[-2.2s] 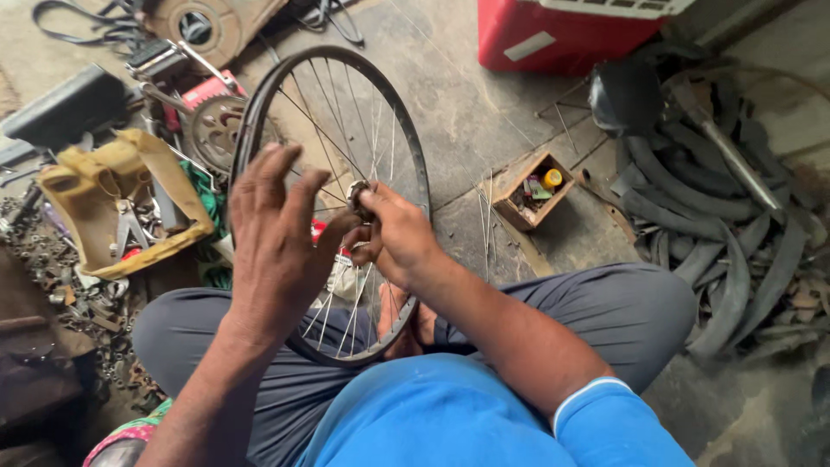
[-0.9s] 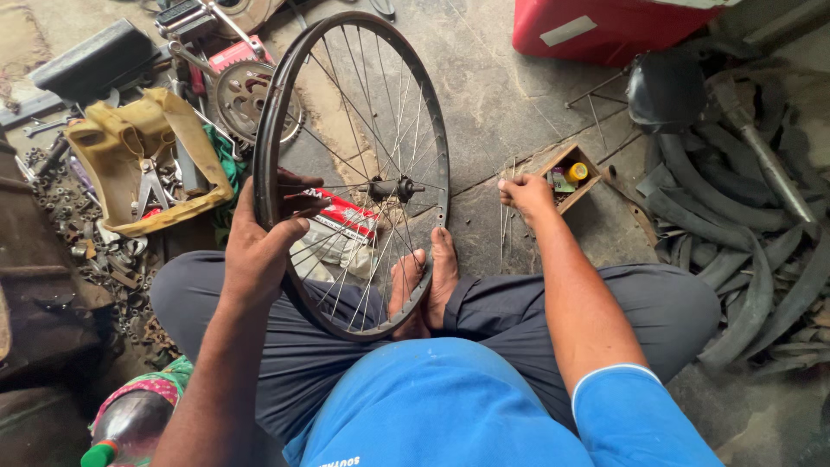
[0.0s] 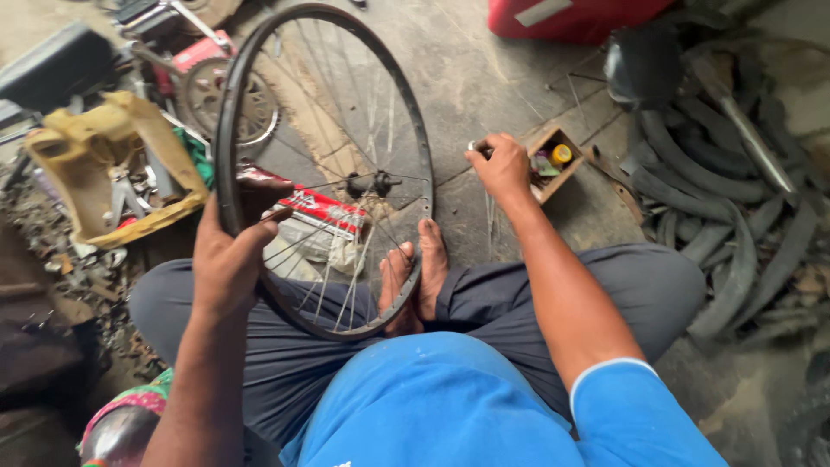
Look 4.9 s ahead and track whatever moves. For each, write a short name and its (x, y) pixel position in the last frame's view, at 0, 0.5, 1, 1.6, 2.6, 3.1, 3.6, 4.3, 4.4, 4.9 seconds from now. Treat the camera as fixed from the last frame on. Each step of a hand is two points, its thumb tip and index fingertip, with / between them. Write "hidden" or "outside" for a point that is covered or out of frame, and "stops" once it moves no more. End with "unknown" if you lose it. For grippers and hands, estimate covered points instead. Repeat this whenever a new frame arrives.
black spoked bicycle wheel: (327, 173) (324, 178) (328, 191) (325, 195) (332, 199) (327, 198) (333, 189) (332, 186) (331, 184) (334, 178)
small round metal spoke wrench: (477, 148) (283, 180) (269, 175) (263, 181) (273, 181) (268, 178) (269, 181) (271, 186) (275, 169) (268, 194)
left hand: (274, 225)/(259, 175) (264, 226)/(230, 185) (263, 222)/(233, 183) (263, 222)/(232, 183) (266, 218)/(240, 187) (254, 220)/(233, 188) (268, 223)/(242, 183) (263, 239)/(237, 210) (272, 247)/(246, 217) (283, 245)/(241, 191)
right hand: (467, 154)/(479, 150) (276, 204)/(281, 180) (265, 161)/(261, 162) (259, 192)/(263, 171) (267, 201)/(267, 165) (256, 167)/(258, 170) (250, 177)/(265, 169) (270, 194)/(274, 179) (279, 173)/(288, 161) (266, 190)/(255, 181)

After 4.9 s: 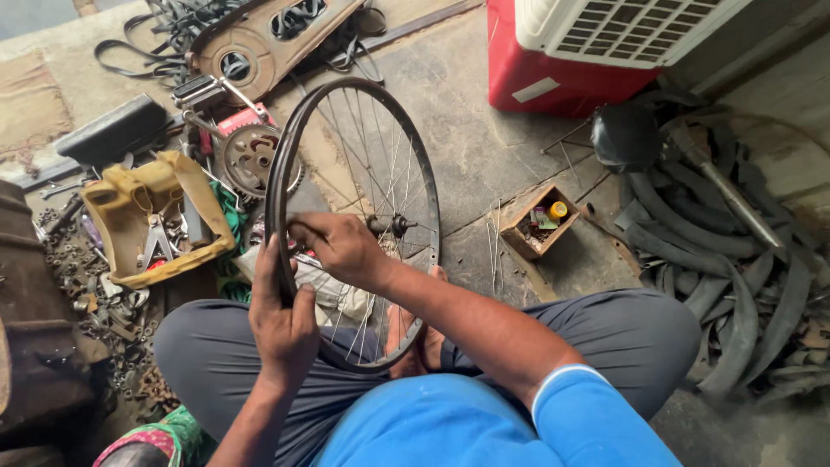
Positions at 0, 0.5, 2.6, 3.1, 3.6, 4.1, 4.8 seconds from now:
black spoked bicycle wheel: (355, 224) (349, 236) hidden hidden hidden (375, 212) (361, 217)
small round metal spoke wrench: (296, 237) (295, 229) hidden hidden hidden hidden (322, 230)
left hand: (306, 284)/(274, 234) (293, 259)/(268, 212) unknown
right hand: (295, 234)/(285, 226) (275, 225)/(287, 207) unknown

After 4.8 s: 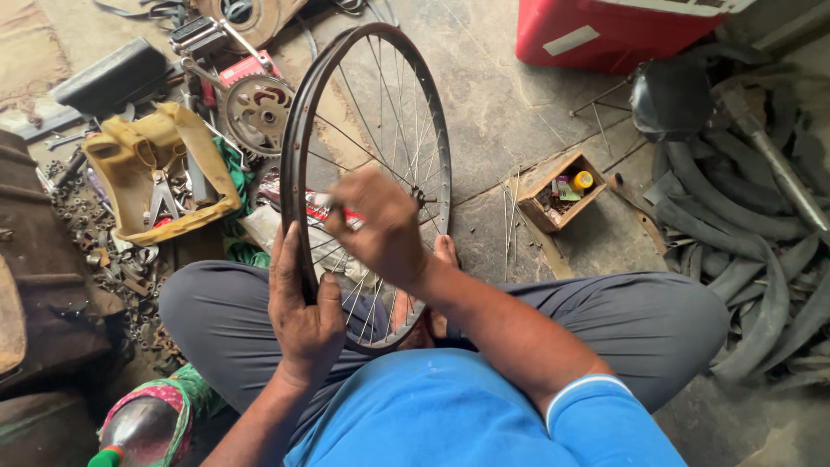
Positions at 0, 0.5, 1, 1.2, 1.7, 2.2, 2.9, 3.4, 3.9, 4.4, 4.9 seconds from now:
black spoked bicycle wheel: (367, 188) (366, 187) (363, 186) (357, 189) (355, 193) (350, 195) (352, 197) (351, 197) (357, 193) (369, 185) (370, 196)
small round metal spoke wrench: (324, 202) (316, 199) (308, 196) (303, 193) (306, 203) (302, 205) (305, 200) (307, 197) (389, 186) (425, 154) (316, 173)
left hand: (326, 277)/(290, 228) (311, 250)/(287, 182) (309, 256)/(274, 194) (306, 253)/(250, 195) (309, 248)/(259, 202) (303, 249)/(256, 202) (294, 200)/(274, 147) (293, 200)/(261, 151) (324, 259)/(306, 231) (331, 213)/(332, 161) (277, 179)/(272, 135)
right hand: (333, 202)/(336, 190) (306, 183)/(294, 171) (298, 210)/(302, 189) (292, 209)/(304, 192) (295, 217)/(291, 181) (292, 198)/(288, 196) (297, 215)/(291, 179) (297, 199)/(308, 180) (399, 183)/(405, 174) (434, 157)/(440, 150) (325, 178)/(329, 165)

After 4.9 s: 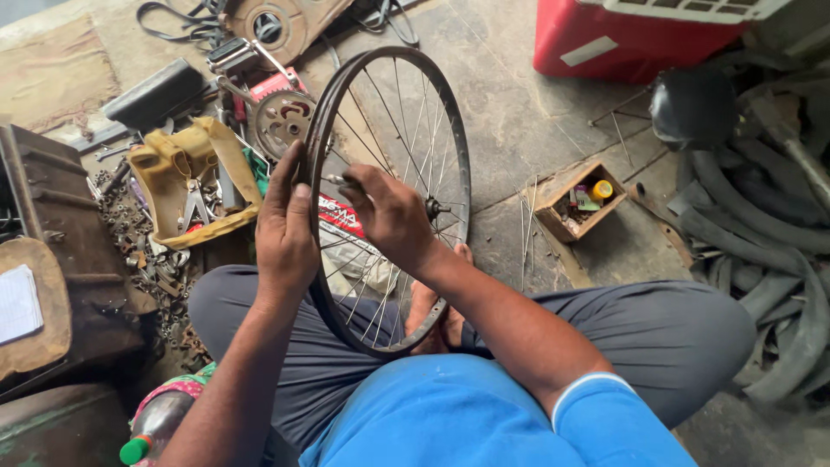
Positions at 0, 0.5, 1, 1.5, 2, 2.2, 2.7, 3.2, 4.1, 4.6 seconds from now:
black spoked bicycle wheel: (388, 202) (381, 206) (382, 214) (383, 214) (382, 213) (380, 213) (383, 212) (387, 196) (385, 184) (391, 183)
small round metal spoke wrench: (337, 180) (325, 169) (336, 175) (346, 180) (349, 177) (349, 171) (351, 178) (334, 183) (327, 188) (321, 183)
left hand: (301, 185)/(297, 145) (299, 187)/(294, 149) (309, 184)/(305, 147) (313, 182)/(325, 180) (313, 185)/(311, 167) (315, 186)/(307, 149) (319, 187)/(306, 153) (306, 183)/(292, 158) (301, 184)/(295, 159) (307, 194)/(312, 169)
right hand: (346, 184)/(350, 173) (323, 178)/(314, 161) (319, 175)/(339, 168) (336, 159)/(332, 165) (341, 161)/(337, 172) (345, 159)/(347, 167) (350, 164)/(349, 159) (338, 180)/(336, 159) (324, 194)/(328, 169) (321, 213)/(329, 178)

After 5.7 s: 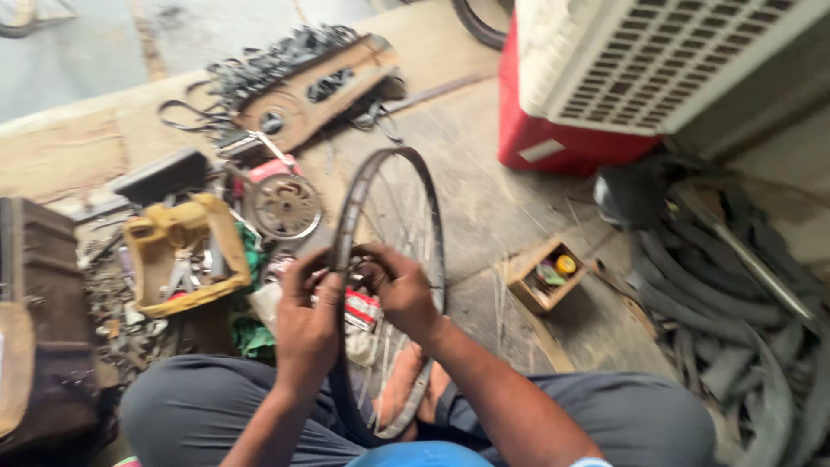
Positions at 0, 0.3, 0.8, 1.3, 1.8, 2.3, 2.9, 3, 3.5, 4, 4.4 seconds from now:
black spoked bicycle wheel: (389, 293) (369, 294) (364, 293) (375, 295) (388, 297) (419, 302) (385, 308) (380, 304) stops
small round metal spoke wrench: (362, 269) (344, 268) (332, 273) (356, 264) hidden hidden hidden (435, 286) (354, 286) (356, 279) (359, 274)
left hand: (337, 277)/(331, 249) (321, 273)/(316, 249) (312, 272)/(308, 250) (336, 270)/(334, 244) (357, 253)/(354, 230) (415, 241)/(409, 214) (345, 277)/(339, 243) (337, 280)/(331, 248) (326, 287)/(318, 259) stops
right hand: (362, 266)/(358, 250) (342, 273)/(349, 253) (335, 278)/(339, 255) (358, 273)/(363, 252) (455, 369)/(479, 365) (448, 413)/(479, 398) (436, 290)/(446, 286) (409, 283)/(412, 269) (332, 295)/(342, 261) (352, 268)/(358, 259) (356, 264)/(356, 257)

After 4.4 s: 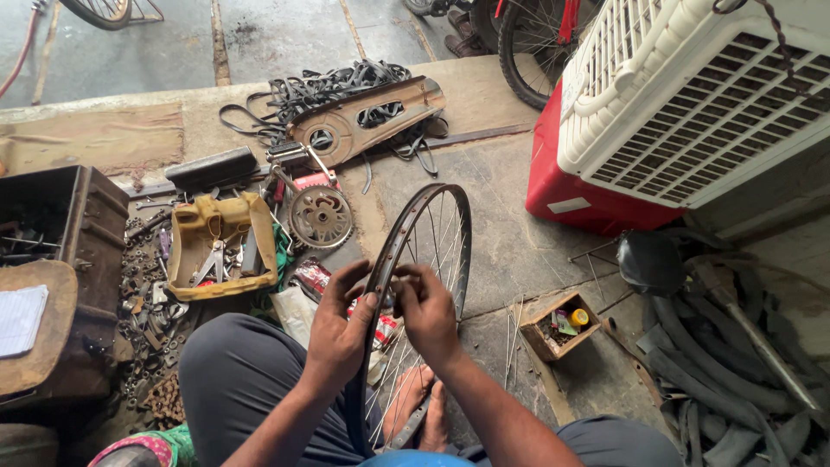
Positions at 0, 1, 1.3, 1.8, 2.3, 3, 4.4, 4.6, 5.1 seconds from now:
right hand: (395, 283)/(394, 276) (395, 286)/(399, 276) (401, 277)/(399, 272) (400, 275)/(401, 272) (398, 277)/(401, 271) (395, 295)/(400, 276) (391, 301)/(394, 279) (402, 277)/(399, 269) (398, 278)/(390, 271)

